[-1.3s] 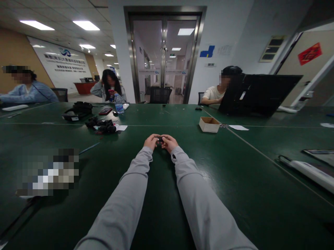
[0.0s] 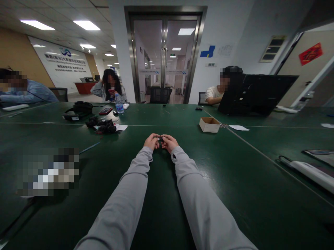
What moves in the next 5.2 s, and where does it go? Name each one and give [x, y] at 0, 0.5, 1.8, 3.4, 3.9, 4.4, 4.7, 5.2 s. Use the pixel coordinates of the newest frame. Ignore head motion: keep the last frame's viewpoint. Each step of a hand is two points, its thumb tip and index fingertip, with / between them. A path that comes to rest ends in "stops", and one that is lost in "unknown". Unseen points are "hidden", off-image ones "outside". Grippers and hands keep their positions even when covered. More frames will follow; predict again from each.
small black cylindrical part: [161, 140] [161, 140] [159, 141] hidden hidden hidden [21, 219] [21, 219]
small black cylindrical part: hidden hidden hidden hidden [242, 177] [172, 147] [165, 141] [163, 140]

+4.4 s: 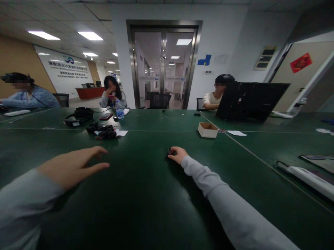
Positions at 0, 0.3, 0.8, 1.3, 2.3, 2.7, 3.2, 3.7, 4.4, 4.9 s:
small black cylindrical part: [172, 152] [164, 146] stops
right hand: [169, 156]/[170, 153] [161, 149]/[163, 146] [161, 149]/[163, 147] [165, 145]/[164, 141] stops

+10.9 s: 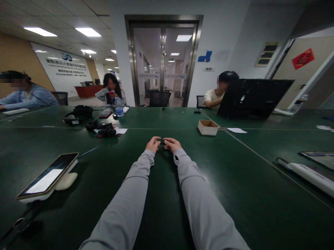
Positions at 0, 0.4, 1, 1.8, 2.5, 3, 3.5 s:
right hand: [163, 141]/[164, 139] [163, 141]/[164, 140] [163, 141]/[164, 140] [163, 142]/[164, 140] [163, 141]/[164, 139] [163, 141]/[164, 140] [160, 148]/[161, 144]

